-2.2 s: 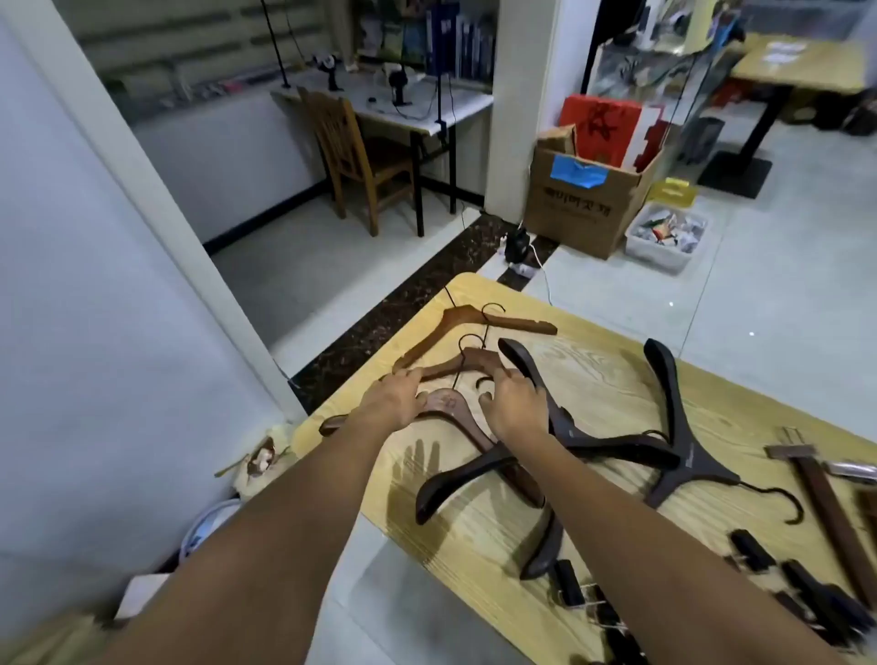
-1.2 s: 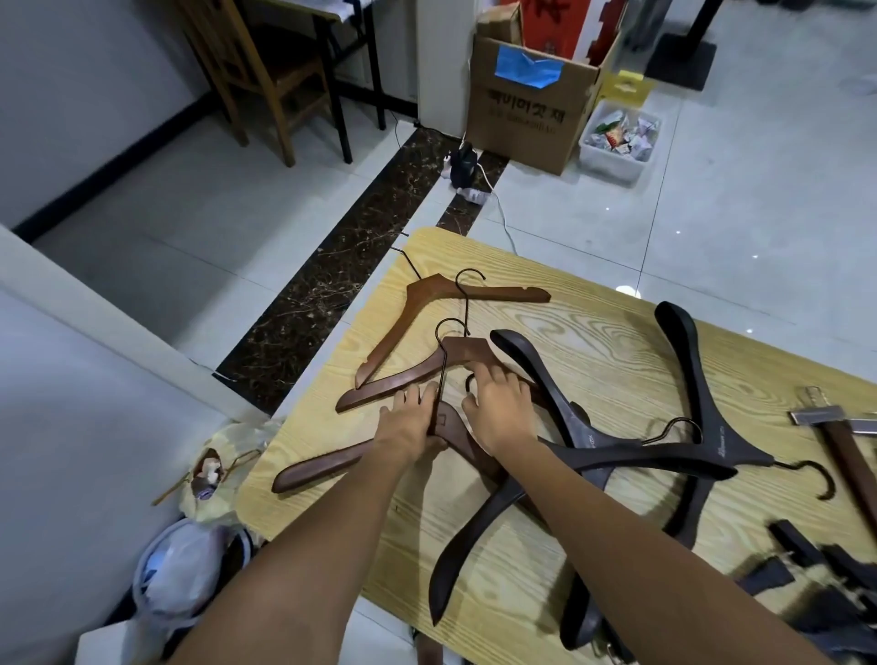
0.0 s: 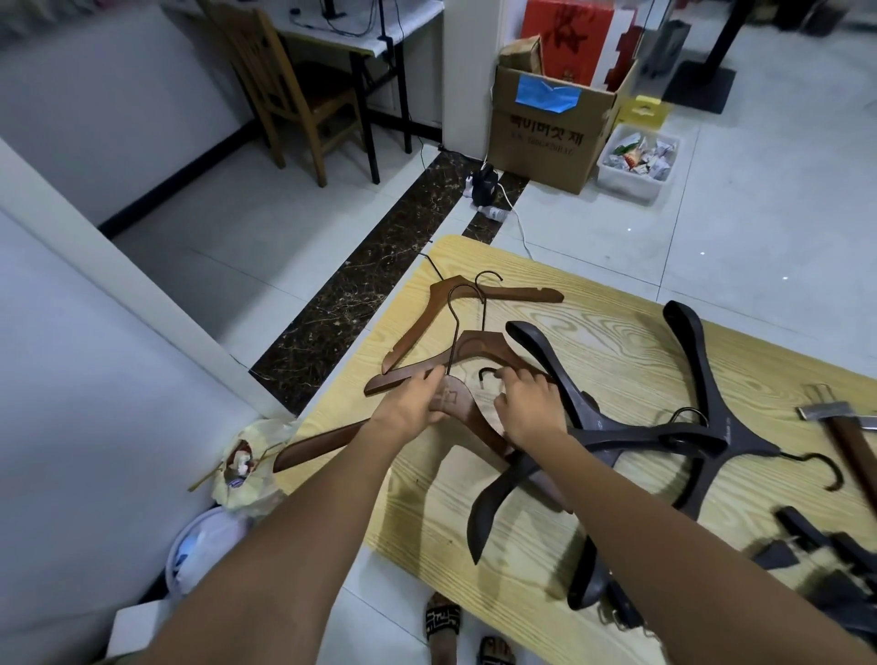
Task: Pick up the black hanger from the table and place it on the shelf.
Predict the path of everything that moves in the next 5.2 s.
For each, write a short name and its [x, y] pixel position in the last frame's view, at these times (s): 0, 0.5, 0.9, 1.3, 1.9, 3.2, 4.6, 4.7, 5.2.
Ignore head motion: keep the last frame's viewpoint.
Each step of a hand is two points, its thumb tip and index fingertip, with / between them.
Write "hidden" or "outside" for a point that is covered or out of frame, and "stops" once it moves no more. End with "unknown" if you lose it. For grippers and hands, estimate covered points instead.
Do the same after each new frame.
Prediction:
black plastic hanger: [537, 432] [542, 437] [537, 437] [537, 441] [539, 442] [443, 410] [310, 472] [281, 538] outside
black plastic hanger: [586, 415] [586, 415] [586, 415] [586, 415] [586, 415] [603, 434] [408, 245] [363, 270] outside
dark brown wooden hanger: [449, 396] [444, 419] [443, 427] [435, 433] [435, 433] [435, 433] [435, 433] [435, 433] hidden
left hand: [441, 413]/[439, 373] [442, 437]/[435, 401] [440, 441]/[434, 405] [521, 429]/[515, 405] [541, 486]/[543, 421] [444, 434]/[436, 364] [337, 486]/[275, 437] [312, 546]/[236, 500] outside
right hand: [502, 394]/[501, 373] [531, 417]/[531, 397] [546, 426]/[542, 404] [553, 426]/[553, 406] [554, 425]/[553, 405] [589, 467]/[634, 447] [423, 285]/[455, 292] [379, 324]/[417, 323] outside

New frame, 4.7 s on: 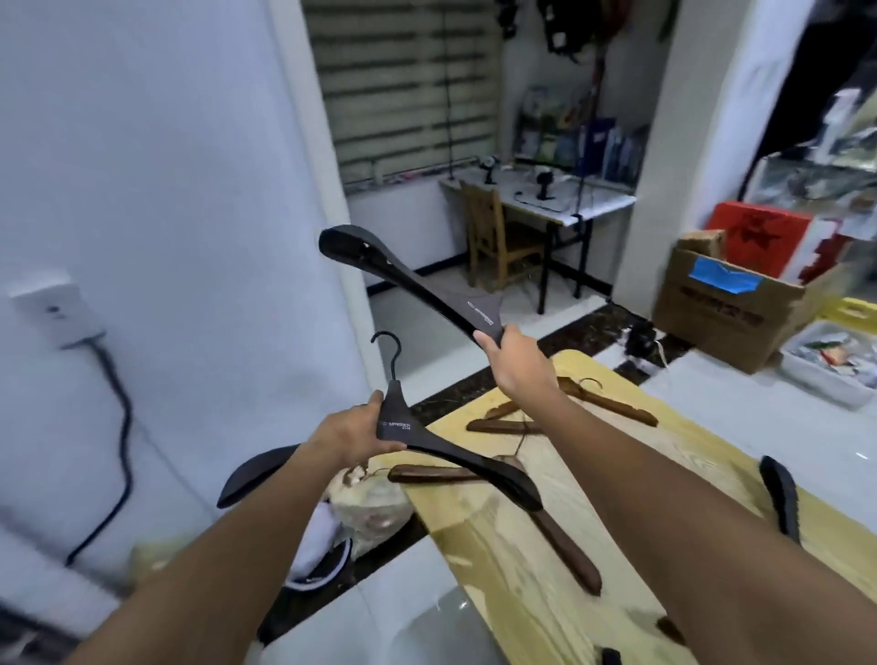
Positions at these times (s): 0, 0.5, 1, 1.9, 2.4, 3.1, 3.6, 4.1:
black plastic hanger: [396, 421] [80, 621] outside hidden hidden hidden hidden hidden
black plastic hanger: [482, 313] [177, 431] outside hidden hidden hidden hidden hidden
left hand: [405, 441]/[381, 405] [126, 629]/[69, 598] outside unknown
right hand: [479, 329]/[500, 345] [179, 459]/[226, 455] outside unknown

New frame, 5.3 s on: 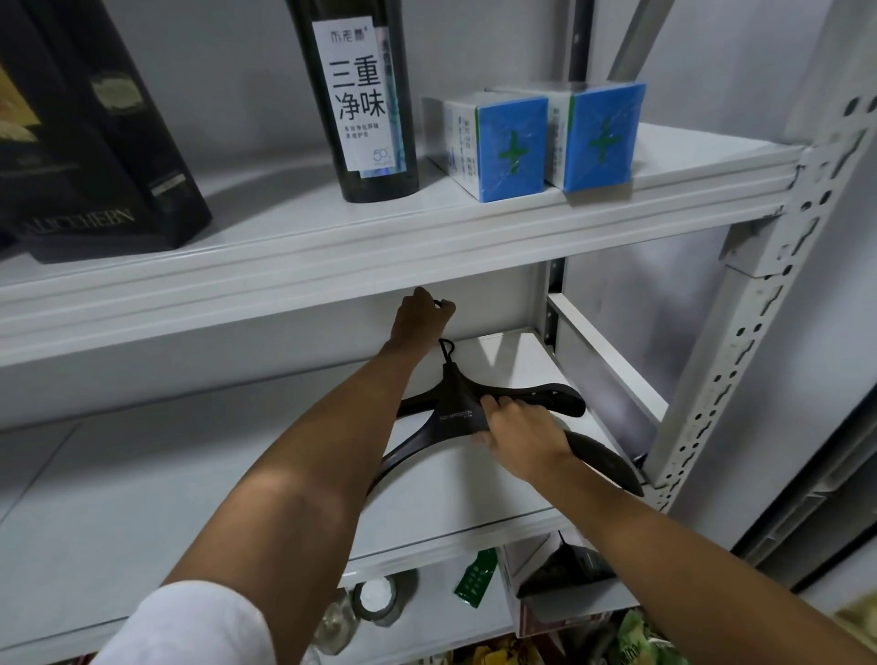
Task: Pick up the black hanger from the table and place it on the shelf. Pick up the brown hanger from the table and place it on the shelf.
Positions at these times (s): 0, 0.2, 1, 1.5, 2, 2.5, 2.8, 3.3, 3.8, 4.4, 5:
left hand: [446, 302]/[436, 314] [438, 308]/[442, 313] [435, 330]/[431, 316] [411, 432]/[414, 404] [432, 429]/[430, 402] [433, 421]/[418, 394] [434, 424]/[425, 396] [433, 438]/[433, 406] [435, 435]/[425, 403] [442, 408]/[437, 381] [595, 453]/[605, 428]
right hand: [475, 422]/[484, 396] [484, 423]/[497, 393] [477, 424]/[489, 388] [462, 408]/[479, 391] [476, 419]/[491, 397] [484, 414]/[486, 376] [479, 417]/[473, 373] [481, 420]/[472, 380] [475, 434]/[478, 385] [481, 409]/[487, 376] [645, 456]/[650, 430]

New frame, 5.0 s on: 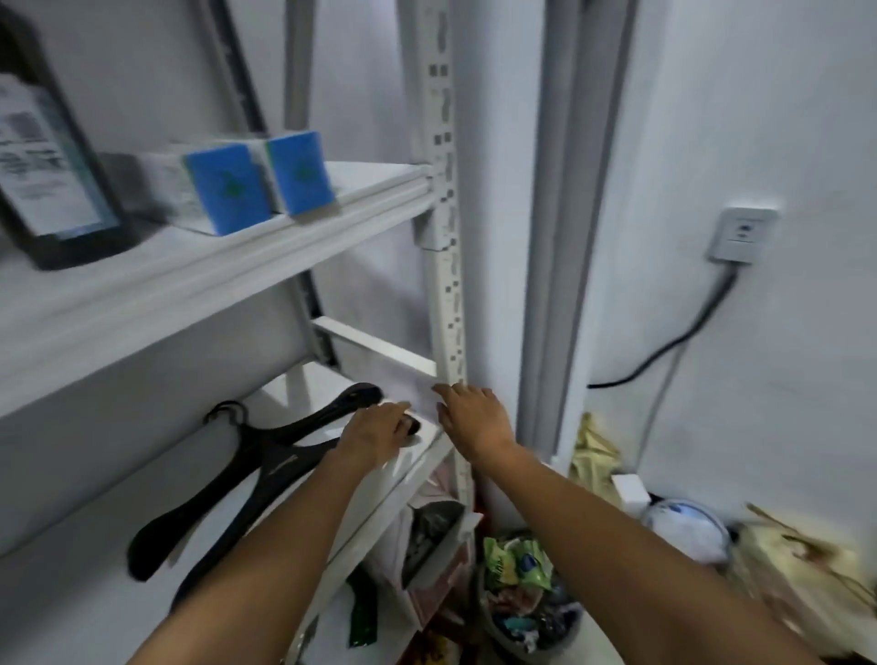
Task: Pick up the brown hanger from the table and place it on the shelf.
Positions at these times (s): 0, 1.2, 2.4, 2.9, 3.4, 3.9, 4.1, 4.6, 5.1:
left hand: [410, 421]/[409, 400] outside unknown
right hand: [441, 401]/[437, 382] outside unknown

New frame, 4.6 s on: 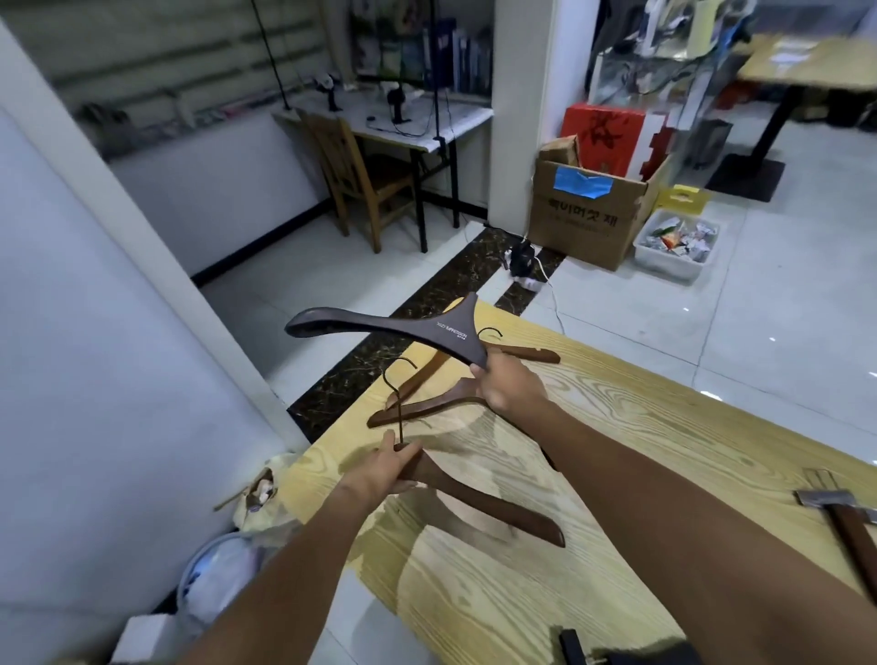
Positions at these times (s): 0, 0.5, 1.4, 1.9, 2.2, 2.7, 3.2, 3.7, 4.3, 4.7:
black plastic hanger: [456, 330] [369, 381] hidden hidden hidden hidden hidden hidden hidden hidden
dark brown wooden hanger: [407, 462] [337, 527] outside hidden hidden hidden hidden hidden hidden hidden
left hand: [412, 476]/[422, 438] [341, 554]/[327, 490] unknown
right hand: [474, 362]/[483, 365] [398, 400]/[409, 399] unknown

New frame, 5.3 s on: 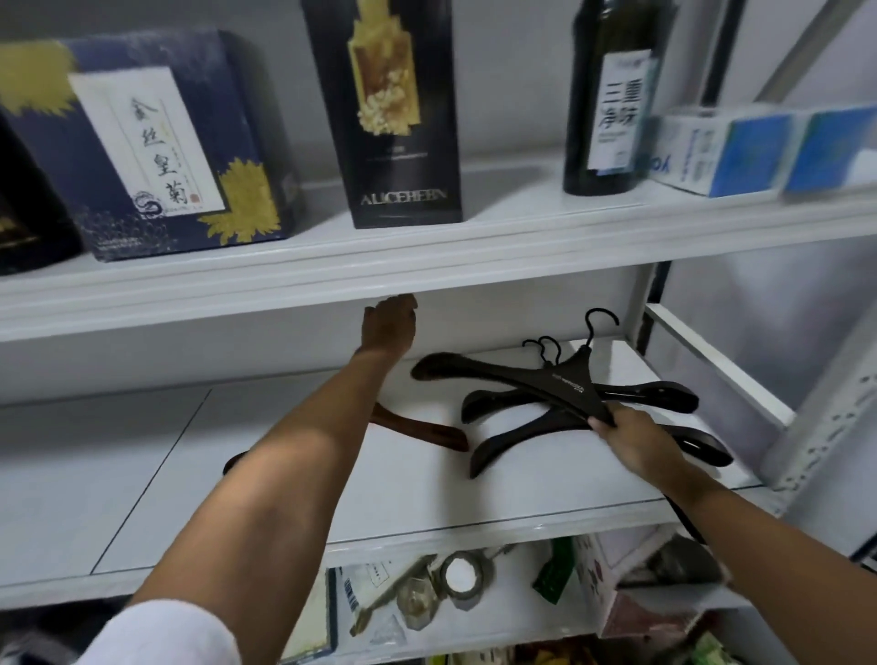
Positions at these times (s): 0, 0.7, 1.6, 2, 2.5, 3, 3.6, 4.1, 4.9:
black plastic hanger: [573, 383] [585, 455] [631, 455] [615, 453] [608, 416] [587, 437] [599, 422] [602, 415] [617, 409]
left hand: [400, 305]/[409, 302] [595, 350]/[549, 336] [588, 346]/[605, 353] [561, 350]/[586, 348] [589, 420]/[568, 386] [543, 455]/[552, 420] [574, 443]/[566, 410] [589, 431]/[558, 404] [751, 399]/[741, 385]
right hand: [589, 416]/[593, 415] [618, 480]/[621, 464] [669, 478]/[660, 459] [654, 474]/[648, 452] [640, 441]/[639, 425] [629, 467]/[628, 440] [635, 443]/[638, 412] [629, 428]/[630, 393] [796, 412]/[801, 391]

